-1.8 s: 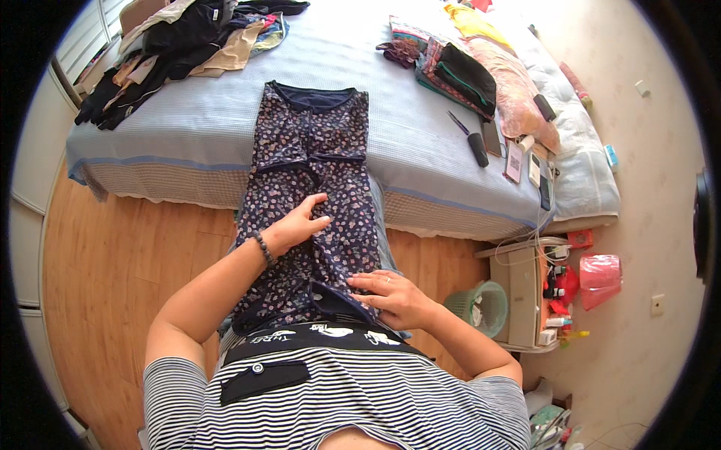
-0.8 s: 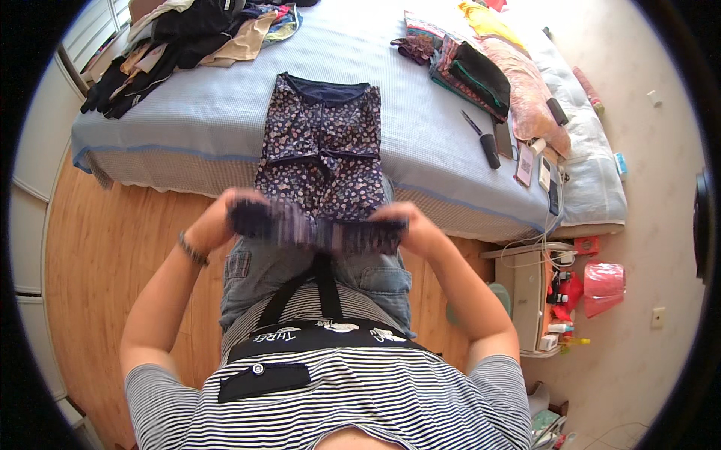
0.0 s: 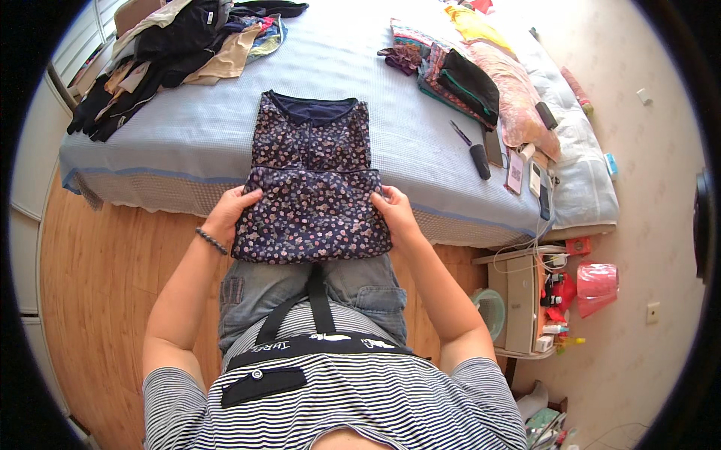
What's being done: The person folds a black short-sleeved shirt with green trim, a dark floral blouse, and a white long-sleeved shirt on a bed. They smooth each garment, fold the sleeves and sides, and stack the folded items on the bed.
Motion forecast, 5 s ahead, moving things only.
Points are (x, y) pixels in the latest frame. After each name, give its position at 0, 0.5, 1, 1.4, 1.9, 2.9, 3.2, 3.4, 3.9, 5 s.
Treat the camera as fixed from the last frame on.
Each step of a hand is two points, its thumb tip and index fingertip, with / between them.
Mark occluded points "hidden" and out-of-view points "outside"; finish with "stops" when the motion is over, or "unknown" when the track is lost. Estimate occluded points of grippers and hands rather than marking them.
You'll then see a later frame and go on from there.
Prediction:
dark floral blouse: (312, 186) (313, 185) (314, 166) (310, 139) (315, 141) (380, 100) (479, 66) (457, 85) (466, 80) (466, 80)
white T-shirt: (152, 22) (152, 22) (152, 22) (152, 22) (152, 22) (152, 22) (152, 22) (152, 22) (152, 22) (269, 147)
left hand: (261, 191)/(268, 192) (273, 282)/(280, 246) (243, 201)/(247, 194) (263, 108)/(255, 104) (305, 130)/(294, 109) (347, 81)/(345, 84) (450, 41)/(438, 39) (404, 72)/(396, 66) (218, 73)/(219, 64) (265, 172)/(267, 155)
right hand: (369, 195)/(368, 191) (373, 267)/(368, 232) (397, 208)/(393, 197) (365, 119)/(372, 121) (326, 123)/(340, 104) (414, 116)/(418, 106) (512, 83)/(513, 80) (489, 92)/(510, 93) (442, 73)/(452, 66) (330, 148)/(333, 136)

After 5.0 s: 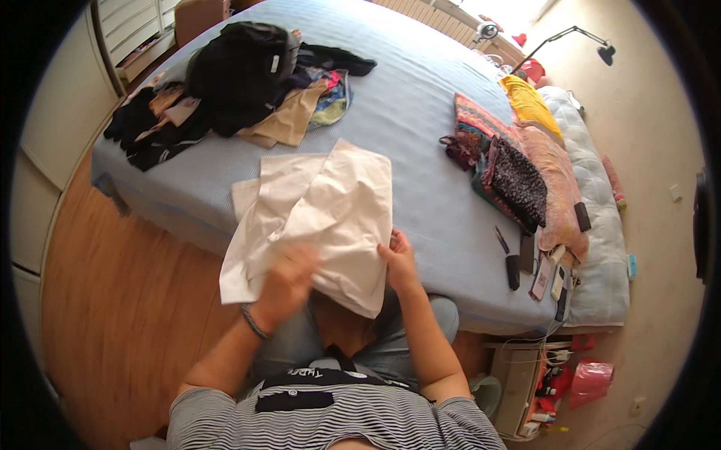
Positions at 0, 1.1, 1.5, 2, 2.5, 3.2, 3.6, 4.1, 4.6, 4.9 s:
white T-shirt: (315, 223) (317, 230) (317, 227) (346, 239) (356, 275) (348, 266) (348, 265) (348, 262) (345, 267) (342, 264)
left hand: (316, 271)/(320, 255) (157, 217)/(169, 212) (201, 214)/(208, 214) (203, 234)/(210, 228) (234, 292)/(232, 275) (306, 312)/(317, 312) (295, 322)/(308, 322) (302, 301)/(303, 291) (230, 193)/(214, 181) (242, 175)/(242, 170)
right hand: (378, 243)/(383, 228) (454, 254)/(456, 258) (382, 213)/(403, 187) (497, 253)/(492, 247) (443, 334)/(449, 323) (372, 303)/(378, 300) (379, 302)/(383, 298) (381, 307)/(386, 304) (396, 366)/(393, 355) (444, 239)/(456, 230)

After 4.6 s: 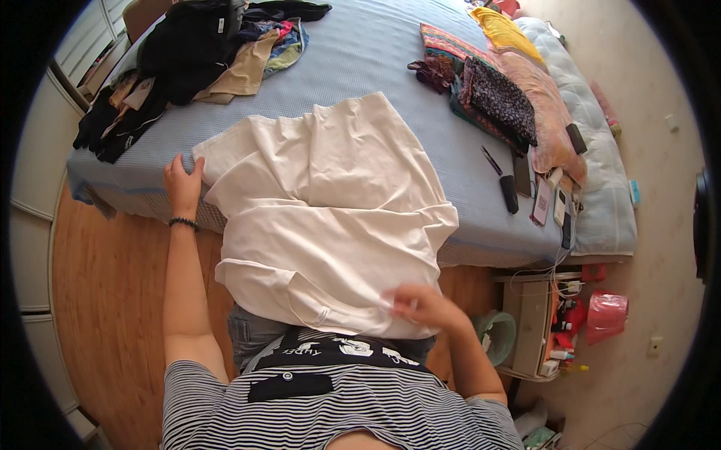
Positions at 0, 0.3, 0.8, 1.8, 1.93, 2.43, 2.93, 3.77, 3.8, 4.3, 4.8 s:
white T-shirt: (332, 214) (329, 210) (347, 244) (327, 246) (327, 248) (327, 246) (327, 242) (342, 255) (344, 254) (339, 252) (335, 253)
left hand: (197, 159)/(180, 153) (204, 138)/(204, 133) (238, 285)/(246, 278) (185, 258)/(193, 252) (175, 253)/(186, 242) (167, 249)/(195, 228) (171, 253)/(182, 230) (160, 203)/(170, 195) (160, 202)/(171, 194) (149, 209)/(158, 197) (147, 209)/(156, 195)
right hand: (394, 307)/(389, 295) (428, 165)/(440, 153) (469, 223)/(474, 216) (425, 169)/(422, 163) (427, 171)/(426, 165) (420, 170)/(427, 162) (392, 177)/(391, 170) (482, 248)/(466, 248) (485, 250)/(470, 252) (487, 257)/(469, 234) (463, 266)/(451, 244)

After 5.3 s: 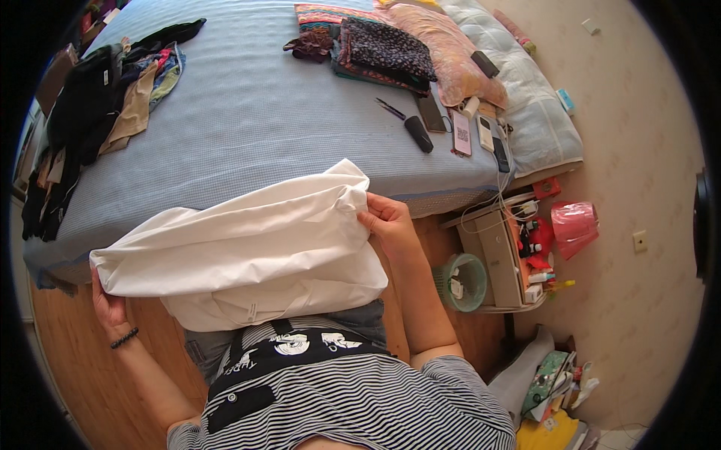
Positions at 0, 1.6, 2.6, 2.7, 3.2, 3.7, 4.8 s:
white T-shirt: (259, 250) (108, 89) (229, 224) (229, 224) (232, 206) (225, 165) (225, 187)
right hand: (358, 214)/(351, 193) (608, 76)/(600, 57) (399, 259)/(394, 254) (366, 195)/(364, 184) (278, 100)/(285, 90) (299, 47)/(304, 39) (315, 106)/(317, 96)

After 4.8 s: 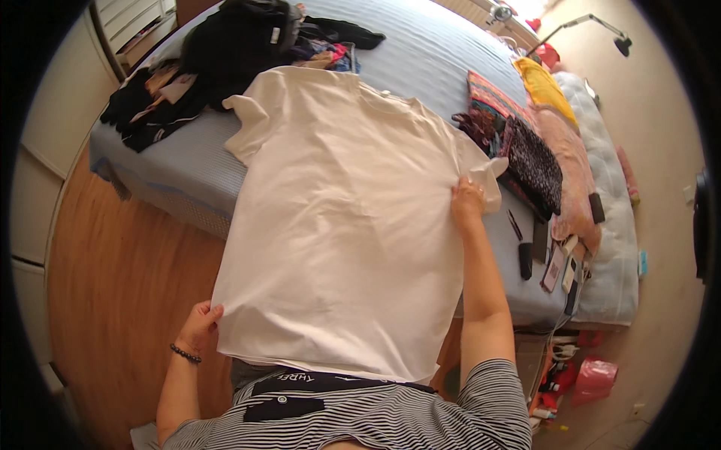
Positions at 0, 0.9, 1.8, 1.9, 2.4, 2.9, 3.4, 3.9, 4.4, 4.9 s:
white T-shirt: (349, 219) (337, 239) (383, 268) (381, 269) (379, 263) (381, 221) (391, 211) (381, 215) (387, 224) (388, 226)
left hand: (224, 307)/(231, 304) (249, 378)/(252, 336) (289, 371)/(276, 368) (287, 374)/(278, 366) (307, 219)/(316, 217) (335, 94)/(350, 107) (353, 94)/(352, 101) (343, 95)/(341, 88) (369, 143)/(352, 117) (339, 117)/(331, 105)
right hand: (458, 188)/(464, 180) (361, 106)/(356, 106) (333, 355)/(339, 333) (327, 374)/(327, 356) (372, 229)/(386, 203) (414, 133)/(412, 124) (360, 212)/(356, 198) (394, 207)/(395, 191) (400, 218)/(400, 209) (290, 286)/(284, 276)

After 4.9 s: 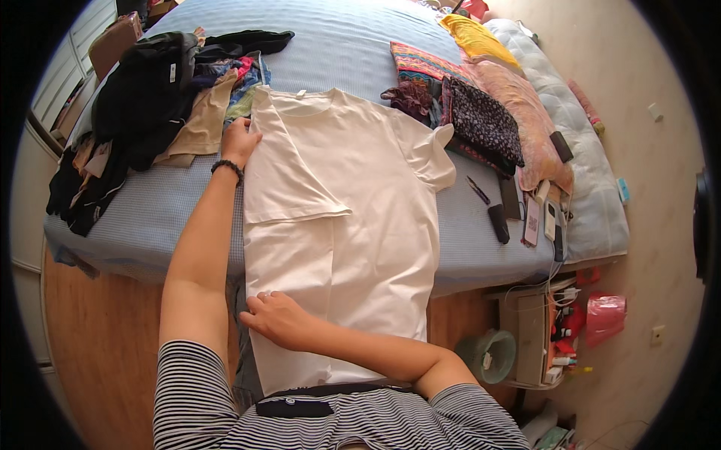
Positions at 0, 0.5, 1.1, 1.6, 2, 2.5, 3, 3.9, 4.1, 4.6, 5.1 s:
white T-shirt: (340, 234) (341, 240) (332, 258) (332, 246) (333, 254) (291, 265) (322, 250) (322, 281) (322, 291) (320, 305) (330, 271)
left hand: (262, 133)/(253, 123) (260, 160)/(255, 138) (328, 385)/(326, 357) (331, 369)/(332, 364) (261, 389)/(252, 400) (243, 414)/(241, 423) (311, 404)/(317, 385) (257, 409)/(254, 398) (260, 401)/(257, 392) (262, 413)/(259, 407) (284, 382)/(284, 371)
right hand: (260, 325)/(251, 317) (322, 295)/(330, 276) (324, 259)/(329, 240) (303, 174)/(298, 166) (356, 100)/(350, 109) (228, 74)/(228, 78) (325, 128)/(331, 133) (329, 389)/(322, 376) (330, 409)/(326, 403) (318, 404)/(308, 403) (317, 348)/(307, 344)

